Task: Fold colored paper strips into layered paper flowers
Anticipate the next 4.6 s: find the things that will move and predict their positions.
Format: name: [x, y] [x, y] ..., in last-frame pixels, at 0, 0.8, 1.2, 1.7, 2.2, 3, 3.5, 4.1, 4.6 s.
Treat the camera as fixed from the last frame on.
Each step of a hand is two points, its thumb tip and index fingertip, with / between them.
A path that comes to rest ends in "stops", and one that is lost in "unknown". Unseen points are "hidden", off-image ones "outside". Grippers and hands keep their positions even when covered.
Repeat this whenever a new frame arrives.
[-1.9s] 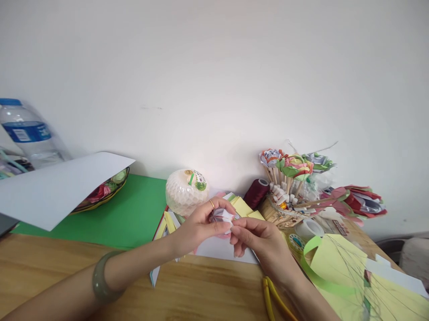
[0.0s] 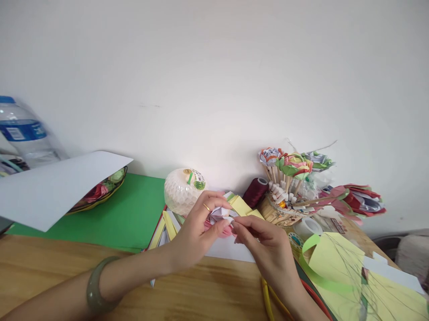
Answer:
white, pink and yellow paper flower: [223, 218] [222, 219] [223, 220] [224, 221] [225, 223] [219, 239] [220, 246] [217, 231] [219, 232]
left hand: [226, 219]/[233, 209] [229, 223]/[235, 215] [230, 223]/[237, 217] [230, 225]/[236, 220] [229, 225]/[236, 222] [228, 210]/[236, 223] [230, 218]/[235, 237] [221, 207]/[240, 221] [220, 199]/[232, 232]
right hand: [232, 224]/[225, 226] [230, 229]/[230, 236] [228, 231]/[230, 237] [229, 231]/[230, 237] [223, 236]/[233, 241] [229, 235]/[222, 239] [231, 229]/[227, 233] [245, 218]/[241, 220] [231, 238]/[220, 221]

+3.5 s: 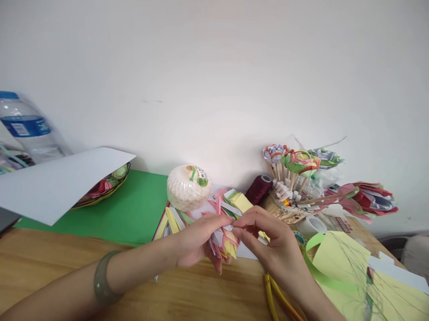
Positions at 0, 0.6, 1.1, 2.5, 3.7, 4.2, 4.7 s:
white, pink and yellow paper flower: [224, 243] [221, 228] [223, 229] [228, 208] stops
left hand: [234, 216]/[238, 234] [224, 204]/[244, 218] [224, 196]/[236, 230] [236, 218]/[234, 192] stops
right hand: [235, 226]/[231, 230] [250, 215]/[245, 217] [235, 235]/[224, 218] [234, 221]/[235, 222] [237, 223]/[232, 221] [236, 216]/[236, 222] [239, 216]/[237, 217]

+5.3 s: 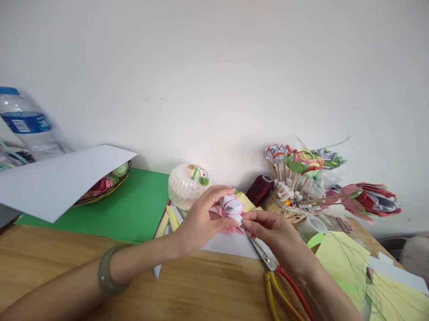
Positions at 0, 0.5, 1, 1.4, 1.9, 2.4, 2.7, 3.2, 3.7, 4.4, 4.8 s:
left hand: [239, 222]/[238, 193] [238, 222]/[239, 194] [238, 217]/[234, 194] [238, 218]/[234, 196] [232, 217]/[226, 193] [241, 226]/[235, 199] [240, 227]/[237, 196] [243, 231]/[242, 200] [243, 227]/[241, 197] [237, 215]/[242, 192] [240, 222]/[242, 200]
right hand: [240, 220]/[238, 223] [240, 219]/[239, 227] [241, 220]/[236, 221] [244, 220]/[236, 221] [242, 215]/[234, 213] [244, 218]/[243, 229] [243, 222]/[242, 234] [241, 227]/[243, 234] [241, 226]/[244, 235] [241, 225]/[241, 228] [234, 228]/[244, 235]

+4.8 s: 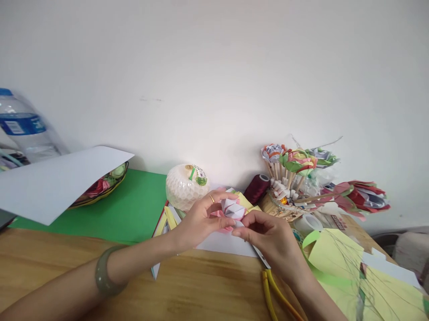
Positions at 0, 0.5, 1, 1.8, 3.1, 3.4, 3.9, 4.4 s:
white, pink and yellow paper flower: [233, 211] [232, 211] [228, 206] [231, 212] [231, 212] [227, 210] [228, 233] [223, 242]
left hand: [237, 221]/[239, 200] [238, 221]/[238, 200] [233, 211]/[232, 193] [241, 223]/[238, 203] [243, 225]/[237, 203] [235, 214]/[234, 198] [232, 203]/[234, 239] [234, 213]/[233, 243]
right hand: [231, 227]/[241, 234] [234, 226]/[240, 234] [239, 219]/[235, 229] [233, 227]/[238, 234] [228, 229]/[245, 239] [244, 216]/[242, 221] [237, 225]/[229, 221] [237, 231]/[226, 233]

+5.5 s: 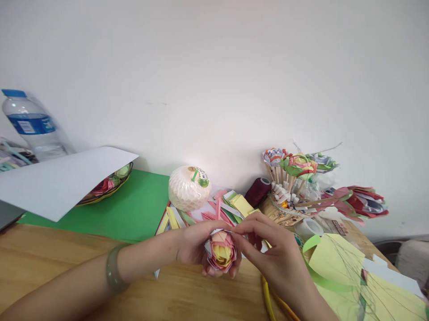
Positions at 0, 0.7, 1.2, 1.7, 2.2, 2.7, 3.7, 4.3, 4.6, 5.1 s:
white, pink and yellow paper flower: [221, 250] [231, 228] [235, 216] [234, 206] [233, 203] [232, 206] [236, 211] stops
left hand: [239, 226]/[233, 267] [229, 204]/[242, 223] [228, 204]/[241, 198] [234, 214]/[234, 191] [236, 215]/[232, 190] [237, 218]/[233, 192] [238, 223]/[236, 198] [239, 222]/[234, 198] [240, 222]/[234, 200] [241, 228]/[237, 201]
right hand: [235, 232]/[228, 237] [249, 209]/[248, 217] [244, 220]/[239, 210] [255, 217]/[247, 207] [253, 220]/[243, 204] [245, 219]/[243, 222] [256, 219]/[247, 218] [255, 218]/[247, 218] [250, 216]/[246, 217] [247, 227]/[246, 227]

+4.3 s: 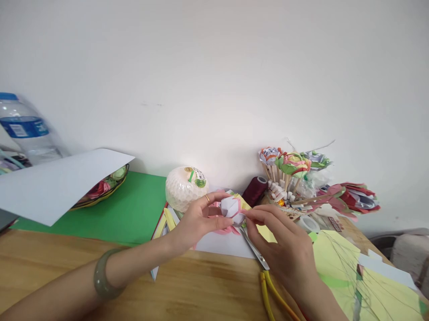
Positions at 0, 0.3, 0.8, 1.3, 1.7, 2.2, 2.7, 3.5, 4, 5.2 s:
left hand: [235, 221]/[231, 197] [236, 221]/[230, 200] [237, 227]/[233, 200] [239, 231]/[236, 203] [235, 229]/[234, 200] [236, 230]/[234, 201] [235, 221]/[231, 197] [237, 227]/[232, 203] [238, 233]/[234, 205] [238, 229]/[233, 205]
right hand: [251, 217]/[243, 216] [246, 215]/[242, 216] [243, 226]/[243, 225] [246, 224]/[242, 236] [244, 226]/[243, 235] [240, 227]/[246, 237] [245, 219]/[238, 223] [245, 221]/[240, 224] [247, 226]/[247, 239] [239, 227]/[247, 236]

